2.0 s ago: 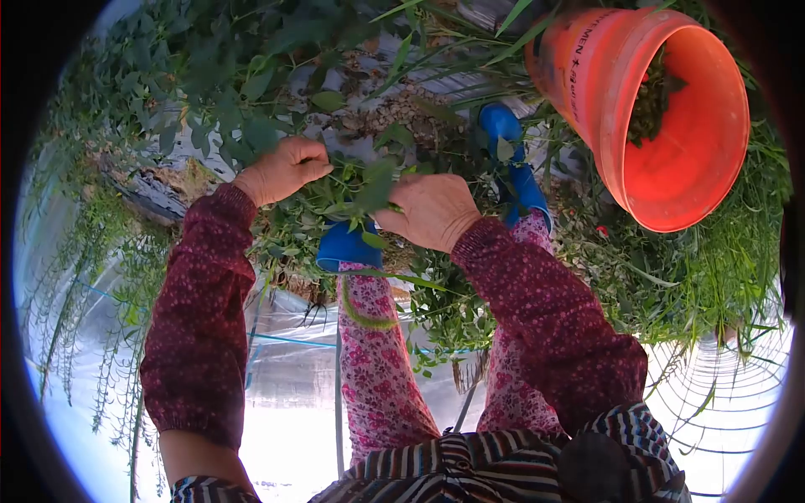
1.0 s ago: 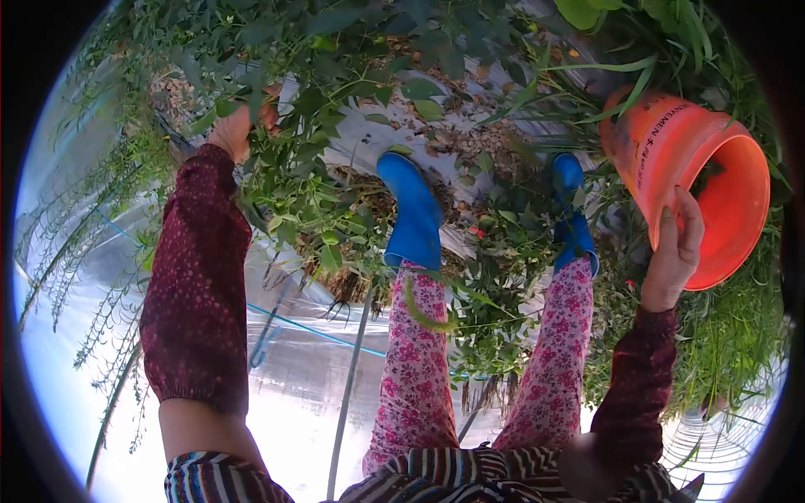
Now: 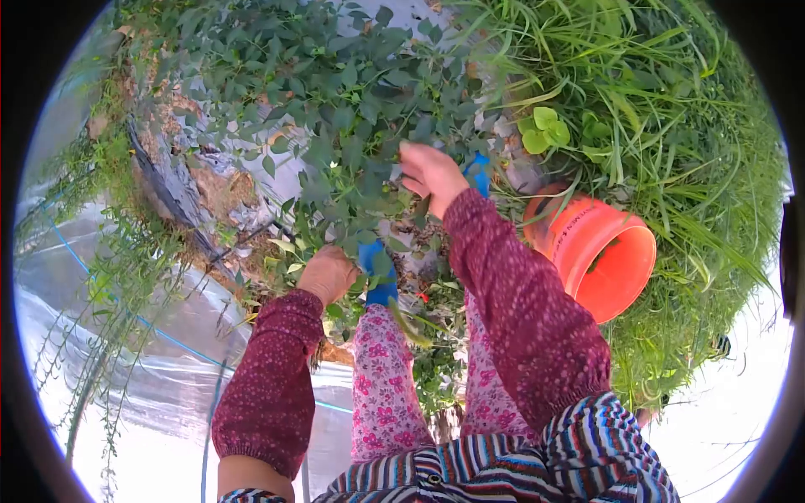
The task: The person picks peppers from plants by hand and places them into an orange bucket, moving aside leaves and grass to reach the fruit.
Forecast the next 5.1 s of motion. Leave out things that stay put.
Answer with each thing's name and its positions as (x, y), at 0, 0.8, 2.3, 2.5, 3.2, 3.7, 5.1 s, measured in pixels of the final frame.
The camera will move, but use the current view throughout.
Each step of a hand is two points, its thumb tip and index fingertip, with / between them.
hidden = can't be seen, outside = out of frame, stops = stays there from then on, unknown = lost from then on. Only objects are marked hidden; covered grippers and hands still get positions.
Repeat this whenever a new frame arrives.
small bunch of green peppers: hidden hidden hidden hidden (377, 270) (371, 224) hidden
leafy pepper plant: (358, 163) (327, 170) (358, 210) (360, 217) (344, 222) (352, 200) (336, 207)
left hand: (356, 274)/(344, 276) (312, 219)/(322, 194) (368, 241)/(343, 212) (365, 254)/(348, 221) (390, 277)/(390, 266) (389, 228)/(381, 226) (392, 245)/(385, 249)
right hand: (402, 150)/(400, 152) (331, 213)/(318, 199) (376, 233)/(375, 225) (378, 225)/(374, 225) (360, 244)/(371, 244) (367, 246)/(384, 233) (378, 212)/(367, 207)

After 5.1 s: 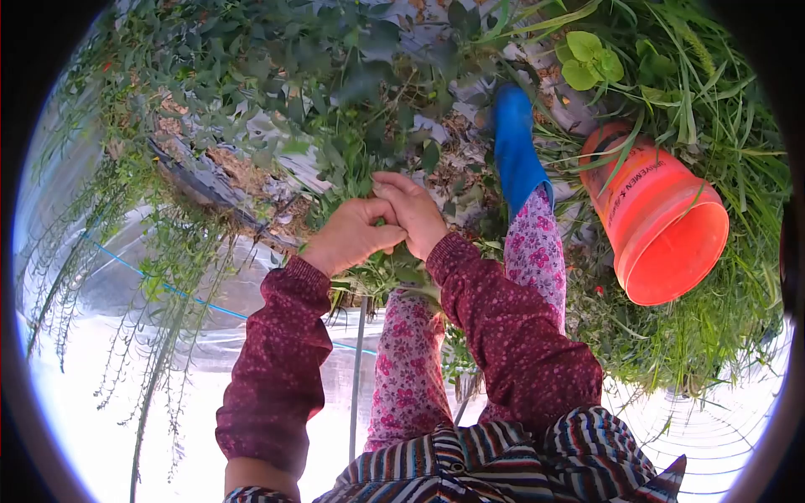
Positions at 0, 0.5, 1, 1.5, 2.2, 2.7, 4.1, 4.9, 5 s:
small bunch of green peppers: hidden hidden hidden hidden (382, 200) hidden (364, 173) (355, 181) (363, 173)
leafy pepper plant: (358, 170) (352, 168) (357, 165) (353, 173) (379, 160) (381, 132) (329, 132) (341, 131) (347, 129)
left hand: (394, 227)/(390, 230) (337, 162)/(336, 148) (351, 162)/(344, 148) (352, 180)/(355, 179) (399, 215)/(388, 207) (431, 150)/(420, 133) (374, 182)/(369, 176) (366, 189)/(361, 178) (377, 180)/(372, 168)
right hand: (381, 185)/(373, 179) (365, 198)/(366, 180) (364, 209)/(364, 188) (364, 210)/(364, 187) (398, 173)/(398, 190) (378, 226)/(387, 217) (426, 204)/(422, 190) (435, 133)/(450, 125) (441, 144)/(457, 142)

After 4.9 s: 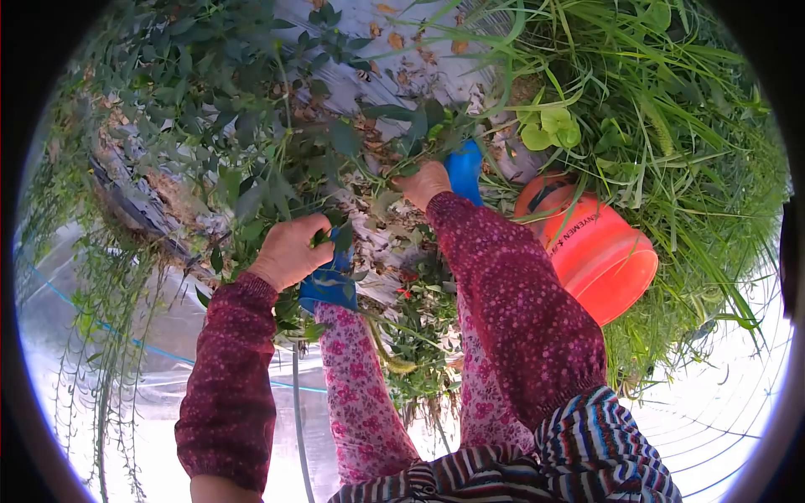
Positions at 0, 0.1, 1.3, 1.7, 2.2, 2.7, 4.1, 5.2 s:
small bunch of green peppers: (320, 236) (329, 230) hidden (417, 217) hidden hidden (298, 174) hidden
bunch of long green peppers: hidden hidden (469, 230) (509, 250) (430, 247) (318, 169) hidden hidden
leafy pepper plant: (302, 176) (309, 176) (327, 193) (290, 196) (298, 159) (323, 225) (333, 208) (335, 212)
left hand: (332, 247)/(324, 233) (345, 239)/(337, 224) (429, 211)/(419, 195) (403, 218)/(397, 199) (306, 203)/(309, 184) (396, 246)/(399, 219) (312, 183)/(308, 175) (350, 204)/(349, 190)
right hand: (392, 185)/(406, 176) (401, 199)/(413, 194) (459, 231)/(464, 219) (505, 218)/(498, 209) (430, 223)/(399, 192) (298, 154)/(289, 140) (359, 213)/(345, 206) (371, 192)/(362, 185)

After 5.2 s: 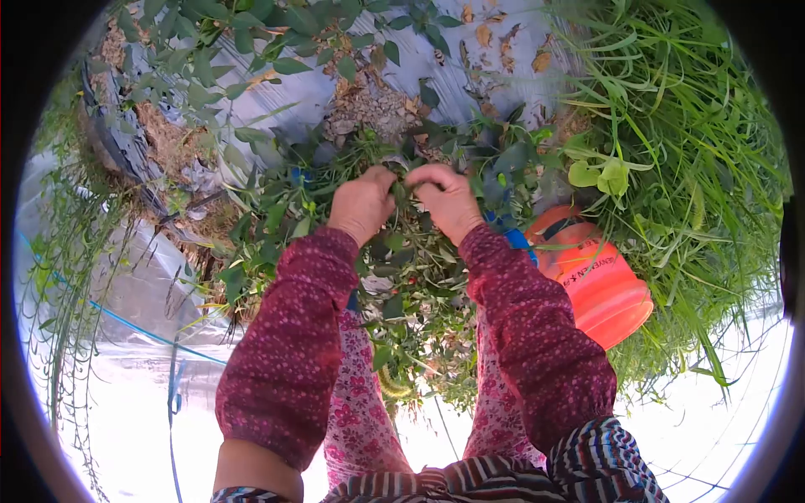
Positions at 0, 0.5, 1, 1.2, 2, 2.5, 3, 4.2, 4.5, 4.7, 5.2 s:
small bunch of green peppers: hidden (371, 200) (321, 191) (321, 188) (471, 90) (492, 161) (503, 209) (488, 239) (490, 225) (515, 226) (565, 289)
bunch of long green peppers: hidden hidden hidden hidden (554, 209) (590, 298) hidden hidden (579, 302) (576, 292) (579, 291)
leafy pepper plant: (371, 201) (375, 187) (358, 199) (361, 184) (542, 169) (502, 185) (516, 235) (513, 258) (502, 257) (517, 254) (554, 240)
left hand: (387, 195)/(389, 179) (375, 209)/(370, 189) (332, 194)/(327, 185) (326, 195)/(319, 180) (498, 100)/(483, 92) (532, 147)/(512, 128) (515, 226)/(508, 220) (494, 252)/(498, 242) (500, 240)/(499, 232) (516, 238)/(525, 222) (562, 300)/(572, 289)
right hand: (419, 189)/(410, 178) (383, 146)/(383, 135) (392, 148)/(383, 132) (390, 152)/(382, 140) (566, 186)/(550, 165) (595, 289)/(583, 279) (607, 233)/(596, 232) (541, 305)/(528, 297) (583, 288)/(566, 284) (584, 272)/(568, 268) (585, 271)/(575, 263)

